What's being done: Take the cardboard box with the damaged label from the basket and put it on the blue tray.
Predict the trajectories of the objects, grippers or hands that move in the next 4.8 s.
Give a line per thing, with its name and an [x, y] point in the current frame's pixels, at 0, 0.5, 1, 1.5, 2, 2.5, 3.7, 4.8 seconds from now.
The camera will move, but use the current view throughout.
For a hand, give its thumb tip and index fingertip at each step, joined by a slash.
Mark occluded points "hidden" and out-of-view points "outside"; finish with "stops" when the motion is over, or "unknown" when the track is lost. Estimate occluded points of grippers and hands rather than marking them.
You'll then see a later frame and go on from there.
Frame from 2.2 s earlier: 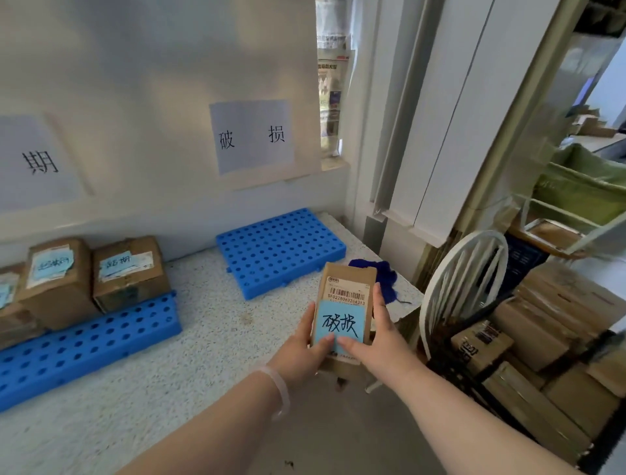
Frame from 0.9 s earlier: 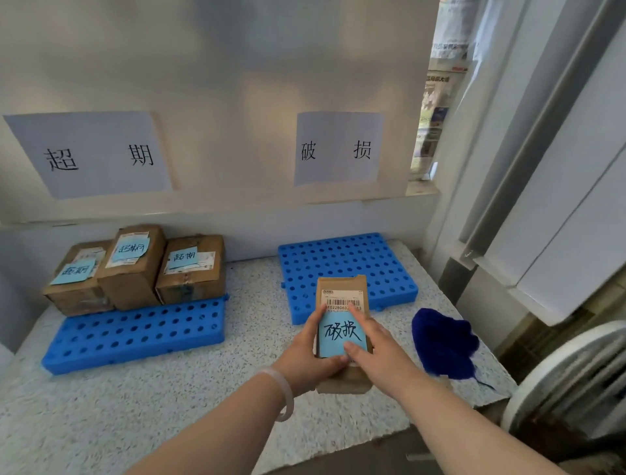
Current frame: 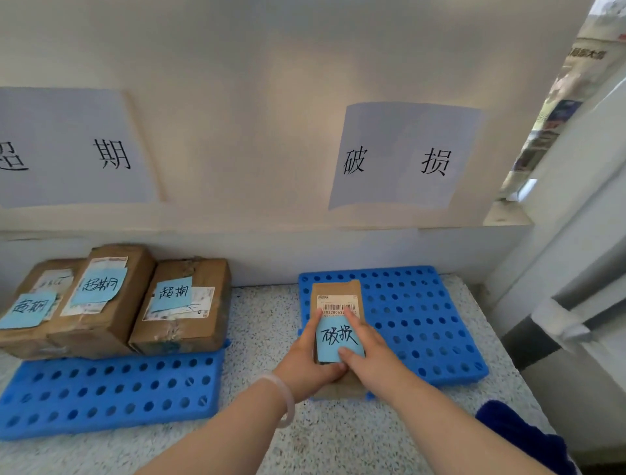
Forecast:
tall narrow cardboard box with blue damaged (破损) note: [337, 333] [326, 291] [326, 282] [327, 288] stops
left hand: [346, 363]/[319, 308] [338, 301]/[312, 265] [338, 292]/[312, 256] [355, 348]/[345, 287] outside/[555, 465] unknown
right hand: [338, 345]/[344, 304] [328, 295]/[332, 267] [325, 283]/[330, 257] [348, 366]/[361, 309] outside unknown

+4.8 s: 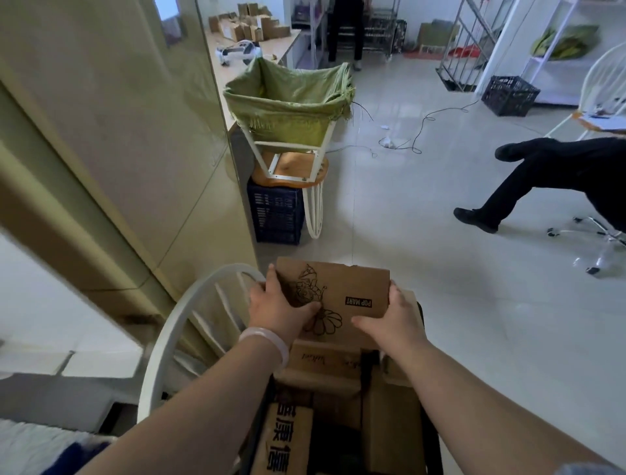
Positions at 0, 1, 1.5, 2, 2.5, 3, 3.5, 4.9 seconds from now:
flower-printed cardboard box with blue overdue (超期) note: [331, 302] outside outside hidden hidden hidden hidden hidden
left hand: [317, 300]/[267, 263] outside unknown
right hand: [349, 319]/[385, 282] outside outside unknown

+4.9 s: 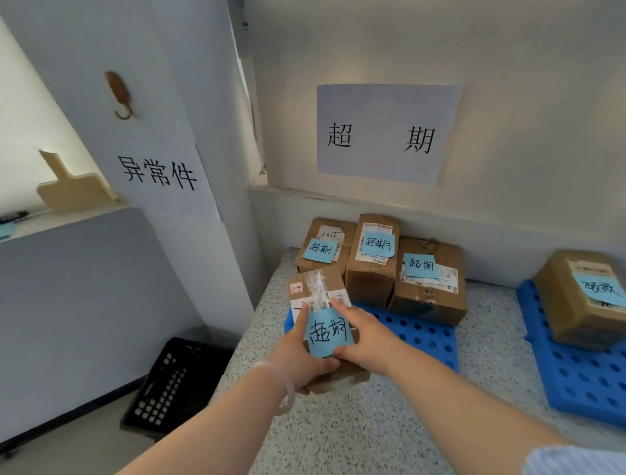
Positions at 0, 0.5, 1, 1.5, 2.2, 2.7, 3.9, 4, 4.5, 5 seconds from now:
flower-printed cardboard box with blue overdue (超期) note: [326, 326] [319, 304] [317, 297] [314, 291] [312, 273] [308, 272] [333, 375] [333, 375] hidden hidden
left hand: [339, 361]/[302, 299] [321, 327]/[312, 291] [329, 327]/[329, 276] [312, 320]/[314, 280] [312, 299]/[313, 265] [311, 294]/[310, 264] outside outside unknown
right hand: [333, 349]/[332, 297] [341, 328]/[332, 289] [329, 327]/[337, 297] [333, 333]/[330, 293] [336, 312]/[334, 277] [338, 303]/[356, 272] outside outside unknown

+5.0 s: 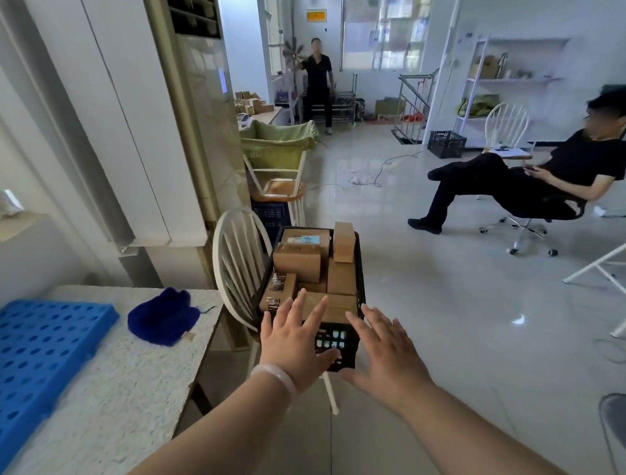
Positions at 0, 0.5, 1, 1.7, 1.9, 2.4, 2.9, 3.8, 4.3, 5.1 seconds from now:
small flat cardboard box with blue damaged (破损) note: [343, 241] [343, 241] [343, 241] [340, 236] [337, 231] [333, 213] [334, 207] [332, 203] [333, 220] [333, 219]
left hand: [338, 343]/[325, 289] [333, 278]/[325, 242] [354, 228]/[342, 209] [349, 237]/[341, 226] [342, 227]/[334, 219] [333, 211]/[315, 199] [340, 200]/[329, 198] [336, 194]/[315, 185] [332, 207]/[325, 190] [325, 198]/[322, 191]
right hand: [337, 362]/[348, 304] [333, 290]/[346, 253] [356, 235]/[364, 217] [348, 225]/[346, 230] [347, 223]/[349, 226] [340, 203]/[346, 201] [340, 192]/[342, 193] [337, 196]/[342, 183] [341, 201]/[345, 175] [346, 193]/[350, 198]

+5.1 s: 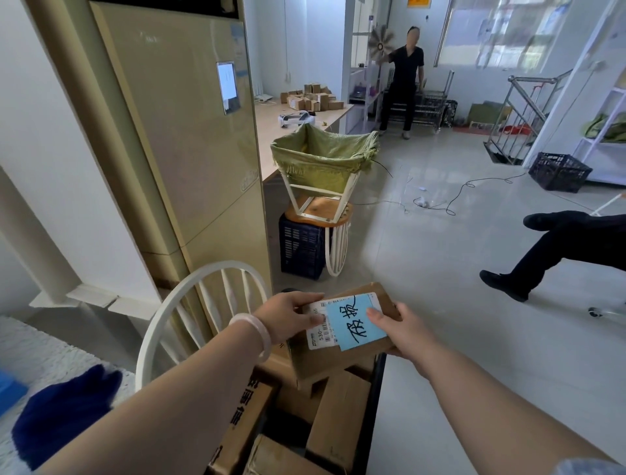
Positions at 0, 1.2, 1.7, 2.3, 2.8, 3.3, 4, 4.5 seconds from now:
small flat cardboard box with blue damaged (破损) note: [342, 328] [321, 308] [259, 324] [55, 388] outside outside outside outside
right hand: [366, 308]/[375, 307] [349, 315]/[356, 305] [266, 351]/[277, 297] outside/[23, 356] outside outside outside outside

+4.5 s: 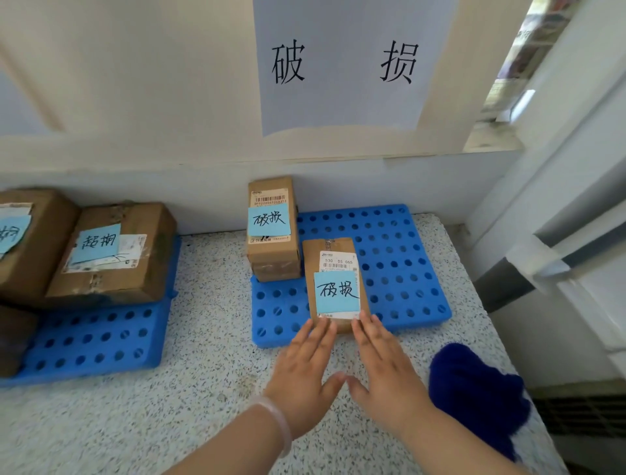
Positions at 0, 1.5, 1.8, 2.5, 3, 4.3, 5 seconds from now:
small flat cardboard box with blue damaged (破损) note: [335, 282] [323, 230] [322, 237] [322, 237] hidden hidden hidden
left hand: [350, 374]/[334, 320] [345, 281]/[327, 251] [366, 311]/[352, 271] outside unknown
right hand: [342, 368]/[359, 312] [327, 303]/[334, 252] [349, 343]/[368, 276] outside unknown

